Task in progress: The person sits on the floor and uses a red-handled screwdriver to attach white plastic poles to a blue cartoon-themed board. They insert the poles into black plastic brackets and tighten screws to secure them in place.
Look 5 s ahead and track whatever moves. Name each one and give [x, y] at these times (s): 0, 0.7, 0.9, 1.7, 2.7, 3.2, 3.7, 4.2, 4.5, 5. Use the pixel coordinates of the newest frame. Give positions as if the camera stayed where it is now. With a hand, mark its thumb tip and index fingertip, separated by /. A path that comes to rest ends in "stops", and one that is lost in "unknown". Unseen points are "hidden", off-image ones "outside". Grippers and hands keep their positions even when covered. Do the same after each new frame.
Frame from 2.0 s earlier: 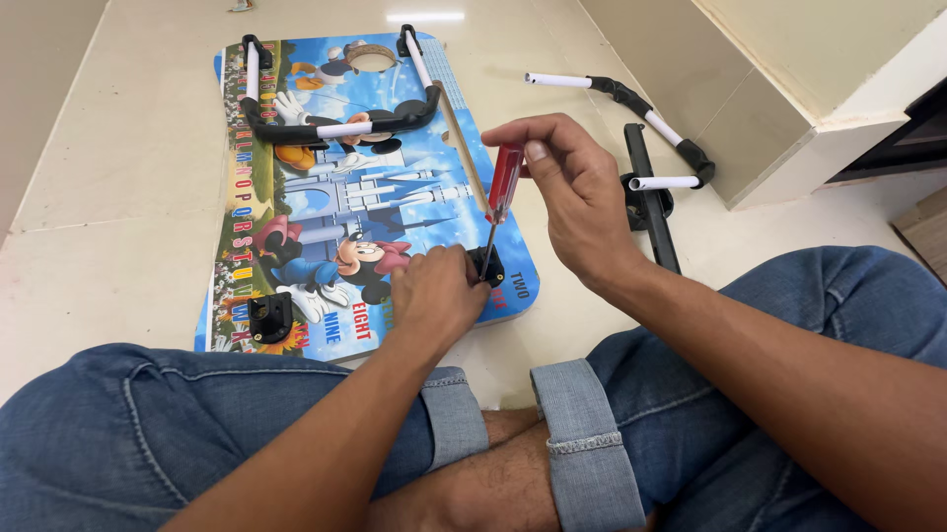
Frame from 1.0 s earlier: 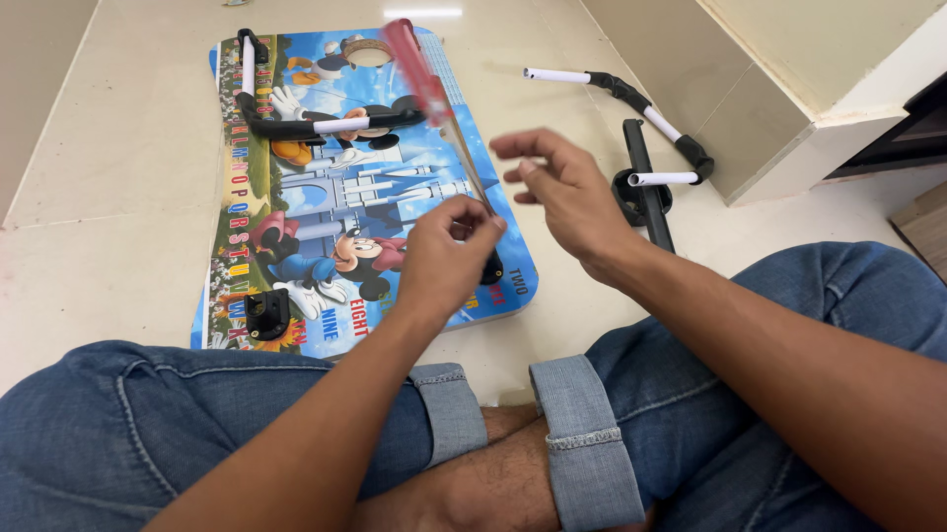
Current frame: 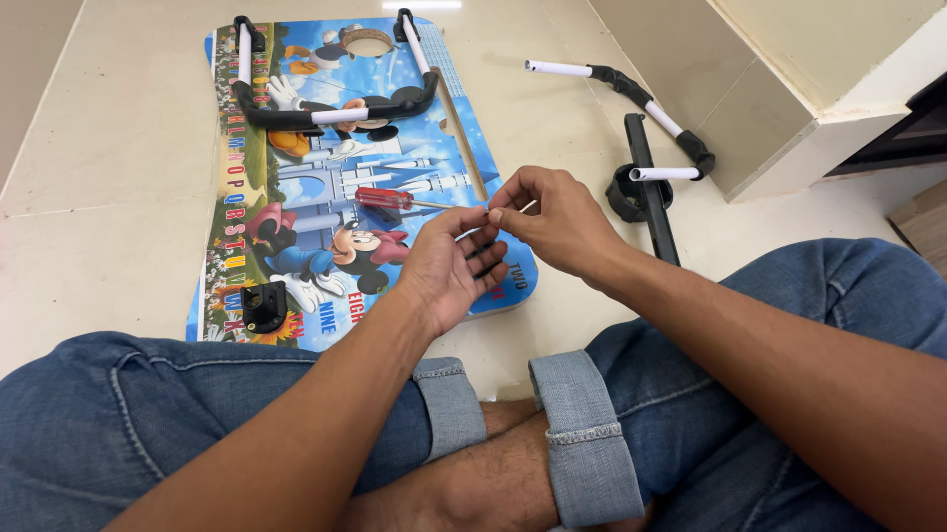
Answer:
red-handled screwdriver: [410, 201] [410, 201] [410, 201] [495, 191] [519, 207] [519, 205] [536, 193] stops
blue cartoon board with attached leg: [355, 179] [355, 179] [355, 179] [355, 179] [322, 183] [293, 187] [311, 184] [361, 144] [359, 144] [311, 148]
left hand: [477, 209]/[485, 221] [473, 205]/[483, 222] [474, 205]/[483, 220] [535, 257]/[516, 276] [468, 244]/[425, 202] [456, 248]/[417, 203] [457, 273]/[436, 224] [416, 261]/[433, 213] [448, 244]/[438, 218] [344, 254]/[329, 224]
right hand: [492, 218]/[498, 212] [596, 190]/[592, 190] [633, 195]/[624, 190] [492, 197]/[476, 206] [513, 209]/[506, 225] [516, 198]/[500, 212] [533, 188]/[513, 200] stops

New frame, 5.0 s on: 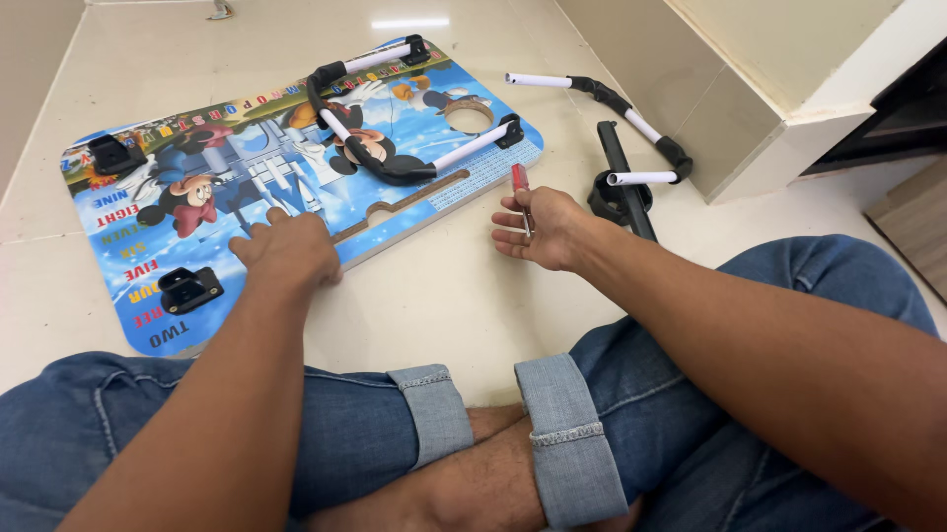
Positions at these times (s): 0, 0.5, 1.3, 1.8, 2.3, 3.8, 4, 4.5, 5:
red-handled screwdriver: [522, 199] [524, 199] [536, 190] [527, 147] [504, 158] [535, 187] [535, 151] [516, 187] [508, 202]
blue cartoon board with attached leg: [300, 167] [303, 171] [275, 180] [259, 194] [274, 188] [253, 184] stops
left hand: [336, 269]/[320, 240] [422, 228]/[407, 211] [353, 256]/[366, 234] [373, 283]/[350, 257] [402, 282]/[347, 192] [361, 288]/[346, 211] [362, 288]/[347, 212] [365, 285]/[346, 210] [325, 263]/[308, 314]
right hand: [523, 195]/[505, 207] [523, 192]/[506, 207] [532, 183]/[518, 198] [526, 147]/[513, 161] [507, 163]/[502, 184] [535, 167]/[521, 157] [536, 157]/[523, 144] [511, 155]/[505, 170] [496, 167]/[493, 188]

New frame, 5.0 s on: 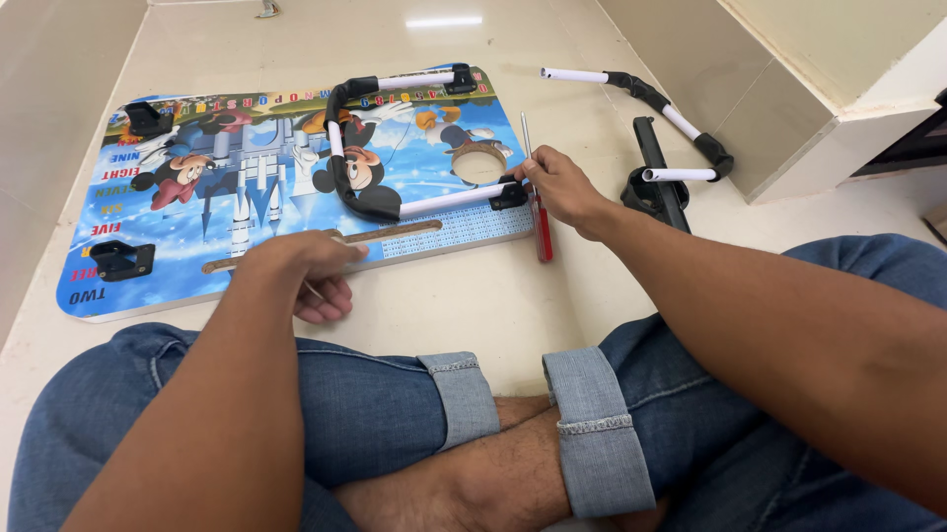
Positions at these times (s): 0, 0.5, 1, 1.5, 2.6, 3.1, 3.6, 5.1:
red-handled screwdriver: [536, 195] [528, 204] [519, 213] [504, 222] [546, 222] [551, 214] [568, 245] [552, 250]
blue cartoon board with attached leg: [299, 177] [296, 168] [340, 130] [372, 129] [363, 130] [305, 163] [305, 162] [303, 186]
left hand: [360, 251]/[344, 299] [352, 226]/[348, 269] [336, 186]/[331, 204] [425, 218]/[381, 195] [456, 230]/[428, 197] [474, 241]/[425, 217] [418, 293]/[373, 211] [239, 219]/[165, 275]
right hand: [525, 160]/[521, 181] [512, 173]/[508, 196] [503, 182]/[496, 207] [490, 188]/[484, 211] [542, 183]/[527, 197] [543, 179]/[532, 195] [541, 224]/[538, 233] [531, 232]/[534, 241]

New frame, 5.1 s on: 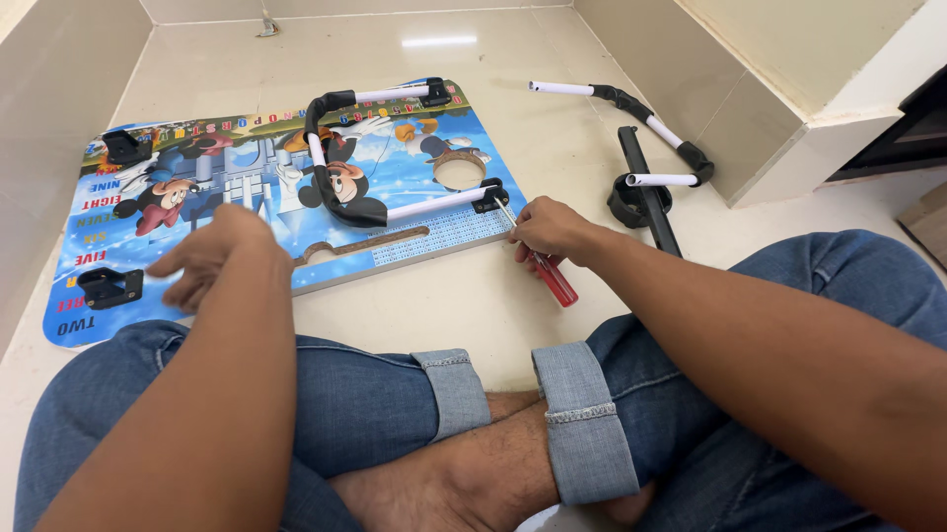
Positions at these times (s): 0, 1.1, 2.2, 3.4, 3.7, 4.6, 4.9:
red-handled screwdriver: [534, 253] [522, 253] [498, 261] [488, 261] stops
left hand: [229, 224]/[155, 279] [357, 201]/[351, 193] [420, 217]/[415, 217] [519, 272]/[502, 298] [515, 274]/[499, 298] [505, 275]/[500, 291] [507, 266]/[496, 289]
right hand: [513, 235]/[517, 245] [503, 234]/[505, 244] [485, 238]/[483, 249] [484, 237]/[489, 249] [493, 253]/[495, 265] [479, 263]/[493, 262] [487, 260]/[486, 252]

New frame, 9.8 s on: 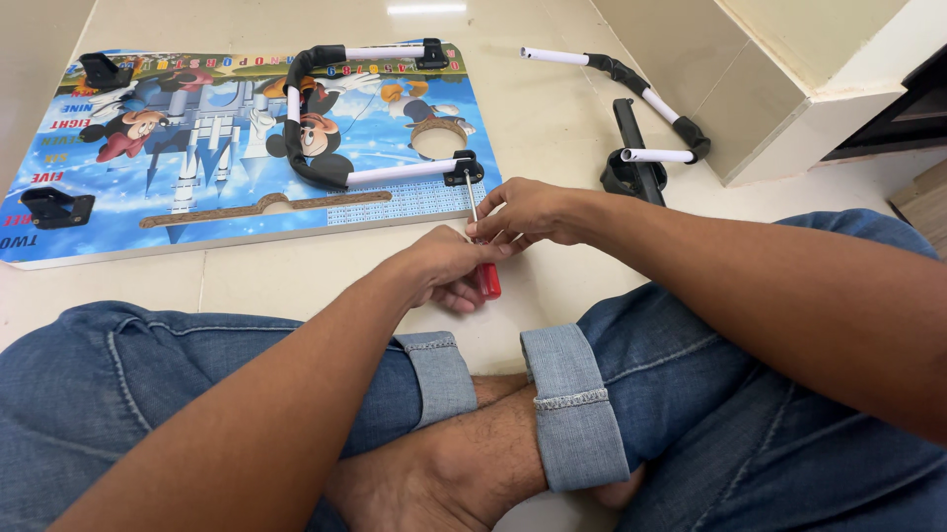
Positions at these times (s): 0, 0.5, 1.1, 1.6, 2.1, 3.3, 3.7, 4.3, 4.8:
left hand: [508, 248]/[488, 274] [508, 247]/[484, 279] [506, 244]/[483, 269] [505, 243]/[485, 268] [495, 249]/[480, 277] [497, 247]/[481, 275] [492, 245]/[484, 268] [479, 237]/[481, 253] [489, 225]/[472, 254]
right hand: [471, 234]/[478, 232] [473, 235]/[477, 230] [472, 233]/[479, 231] [470, 229]/[480, 233] [541, 201]/[507, 165] [511, 167]/[527, 184] [539, 107]/[546, 122] [497, 241]/[486, 234] [481, 250]/[479, 244]

